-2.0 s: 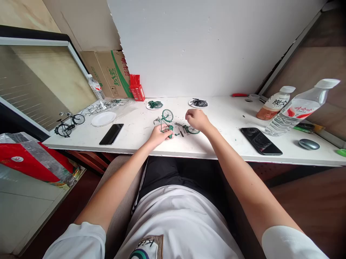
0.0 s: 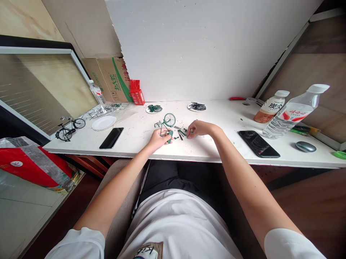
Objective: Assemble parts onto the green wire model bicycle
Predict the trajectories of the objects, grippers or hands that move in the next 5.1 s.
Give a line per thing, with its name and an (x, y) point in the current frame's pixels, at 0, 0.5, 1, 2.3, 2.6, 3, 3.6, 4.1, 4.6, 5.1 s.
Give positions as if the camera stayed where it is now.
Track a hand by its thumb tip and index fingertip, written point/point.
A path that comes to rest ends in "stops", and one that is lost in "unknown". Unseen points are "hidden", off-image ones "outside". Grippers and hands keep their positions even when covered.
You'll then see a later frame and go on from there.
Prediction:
green wire model bicycle: (167, 127) (166, 126) (165, 127) (157, 123) stops
small screwdriver: (180, 135) (180, 135) (180, 135) (174, 125) (172, 126) (173, 126) (172, 127) (171, 127) (176, 122) (176, 129)
left hand: (174, 135)/(171, 132) (173, 135)/(172, 133) (174, 133)/(171, 133) (168, 131)/(164, 129) stops
right hand: (189, 140)/(188, 137) (189, 141)/(188, 139) (185, 135)/(189, 135) (181, 122)/(175, 125) (178, 123)/(173, 125) (175, 125)/(172, 125) (172, 127)/(170, 128) (172, 127)/(171, 130) (175, 126)/(177, 129) (176, 138)/(177, 134)

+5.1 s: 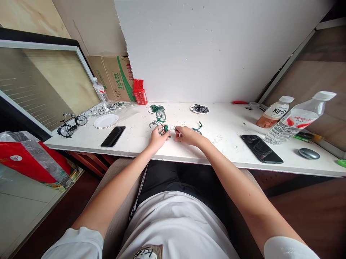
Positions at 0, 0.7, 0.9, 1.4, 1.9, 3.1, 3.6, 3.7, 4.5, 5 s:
small screwdriver: (178, 130) (183, 120) (183, 121) (181, 121) (180, 124) (177, 127) (180, 124) (180, 124) (180, 120) (177, 121)
tiny dark pedal piece: (177, 137) (172, 130) (173, 129) (172, 130) hidden hidden hidden hidden hidden hidden
right hand: (178, 139)/(179, 136) (172, 128)/(183, 126) (173, 129)/(184, 127) (172, 130)/(183, 128) (181, 135)/(185, 131) (183, 138)/(183, 133) (184, 135)/(183, 131) (183, 135)/(184, 131) (178, 130)/(181, 127) (170, 128)/(175, 127)

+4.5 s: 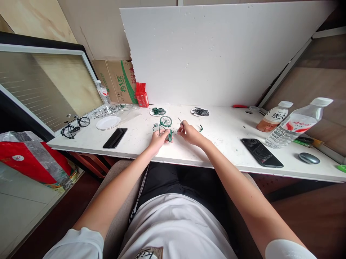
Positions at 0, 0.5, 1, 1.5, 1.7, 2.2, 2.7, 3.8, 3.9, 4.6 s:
small screwdriver: (181, 123) (178, 123) (178, 125) (178, 125) (178, 125) (178, 128) (178, 128) (180, 123) (179, 124) (176, 130)
right hand: (179, 133)/(182, 130) (172, 130)/(176, 130) (173, 130)/(177, 129) (173, 131)/(178, 131) (173, 131)/(179, 130) (174, 132)/(176, 132) (172, 131)/(177, 131) (181, 123)/(176, 124) (181, 124)/(175, 122) (179, 127)/(174, 130)

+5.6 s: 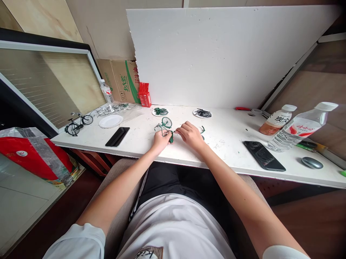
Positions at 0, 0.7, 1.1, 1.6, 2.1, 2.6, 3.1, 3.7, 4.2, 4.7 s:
right hand: (176, 131)/(176, 133) (182, 129)/(175, 132) (179, 130)/(175, 131) (181, 130)/(176, 132) (182, 130)/(176, 132) (183, 130)/(175, 132) (179, 131)/(175, 133) (175, 132)/(181, 135) (176, 132)/(177, 132) (176, 133)/(182, 137)

